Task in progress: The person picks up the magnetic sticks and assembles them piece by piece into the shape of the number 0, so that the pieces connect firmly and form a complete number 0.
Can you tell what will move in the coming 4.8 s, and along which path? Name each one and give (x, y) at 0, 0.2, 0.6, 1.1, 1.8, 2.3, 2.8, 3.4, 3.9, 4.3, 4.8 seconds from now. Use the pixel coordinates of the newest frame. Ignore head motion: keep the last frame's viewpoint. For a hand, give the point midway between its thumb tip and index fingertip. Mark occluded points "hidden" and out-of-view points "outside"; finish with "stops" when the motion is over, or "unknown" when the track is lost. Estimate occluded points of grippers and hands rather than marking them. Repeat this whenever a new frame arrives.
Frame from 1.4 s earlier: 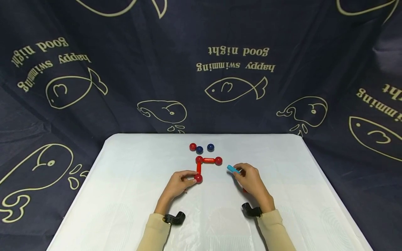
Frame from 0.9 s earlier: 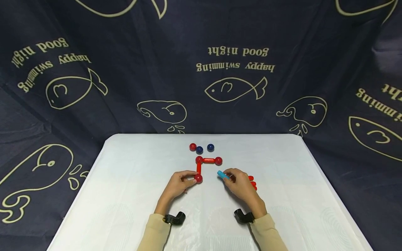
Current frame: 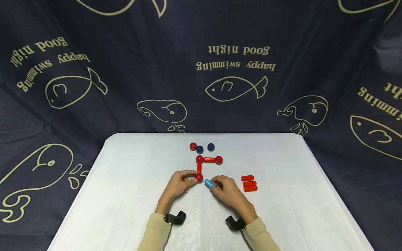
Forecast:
light blue magnetic stick: (210, 184) (208, 184) (206, 185) (206, 187) (200, 189) stops
right hand: (211, 187) (209, 188) (207, 188) (209, 192) (202, 196) (200, 197) (201, 198) (207, 181) (213, 156) (215, 147) (213, 146)

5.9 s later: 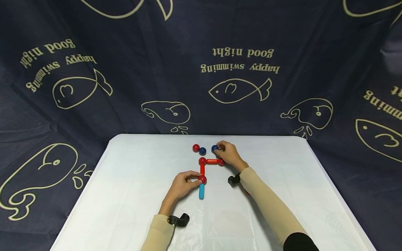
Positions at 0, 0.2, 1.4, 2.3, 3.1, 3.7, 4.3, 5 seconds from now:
dark blue magnetic ball: (215, 149) (216, 149) (212, 167) (209, 186) (201, 202) stops
right hand: (216, 149) (217, 149) (213, 168) (210, 187) (202, 203) (206, 198) (229, 185) (250, 179)

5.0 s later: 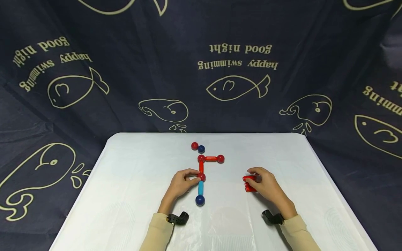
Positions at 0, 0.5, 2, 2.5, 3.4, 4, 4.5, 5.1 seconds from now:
red magnetic stick: (249, 178) (249, 178) (247, 176) (242, 174) (225, 191) (218, 198) (215, 199) (213, 200)
right hand: (249, 177) (253, 177) (249, 176) (243, 175) (226, 192) (218, 199) (214, 201) (213, 201)

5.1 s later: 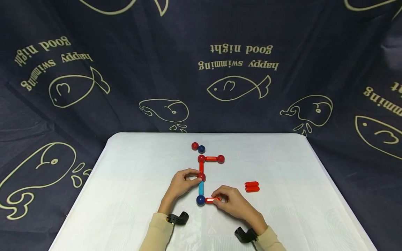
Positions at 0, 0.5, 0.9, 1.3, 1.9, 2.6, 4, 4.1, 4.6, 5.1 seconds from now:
light blue magnetic stick: (201, 188) (201, 188) (201, 188) (201, 188) (201, 188) (201, 188) (202, 182) (202, 181) (204, 176) (204, 174)
dark blue magnetic ball: (201, 200) (201, 200) (201, 200) (201, 199) (201, 199) (201, 198) (202, 194) (202, 192) (204, 187) (204, 185)
red magnetic stick: (213, 200) (214, 200) (213, 200) (213, 199) (213, 200) (213, 200) (213, 196) (213, 194) (215, 188) (214, 186)
dark blue magnetic ball: (202, 149) (202, 149) (202, 149) (202, 149) (202, 149) (201, 149) (211, 145) (212, 146) (217, 156) (222, 169)
red L-shaped magnetic ball-and-stick assembly: (202, 167) (202, 166) (201, 166) (201, 166) (201, 166) (201, 166) (202, 163) (202, 162) (204, 157) (204, 156)
left hand: (201, 177) (201, 177) (199, 178) (202, 197) (203, 199) (203, 199) (204, 195) (204, 194) (206, 187) (205, 185)
right hand: (213, 201) (214, 201) (214, 201) (214, 200) (211, 170) (204, 148) (212, 145) (214, 146) (219, 156) (223, 170)

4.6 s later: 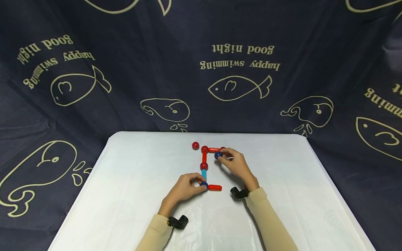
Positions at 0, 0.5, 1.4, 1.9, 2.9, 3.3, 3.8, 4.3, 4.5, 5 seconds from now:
dark blue magnetic ball: (218, 155) (222, 169) (227, 185) stops
red magnetic stick: (254, 183) (254, 183) (254, 183) (254, 183) (250, 183) (249, 179) (243, 172) (237, 170) (235, 169) (228, 174)
right hand: (220, 155) (224, 170) (228, 186) (230, 185) (250, 181) (248, 181) (242, 171) (236, 169) (234, 169) (229, 172)

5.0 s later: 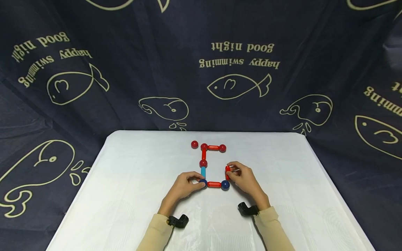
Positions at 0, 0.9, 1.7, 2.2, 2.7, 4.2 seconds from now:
red magnetic ball: (194, 144) (194, 144) (194, 144) (194, 144) (194, 144) (203, 147)
left hand: (205, 183) (205, 183) (205, 183) (204, 183) (194, 157) (207, 148)
right hand: (228, 171) (226, 176) (224, 186) stops

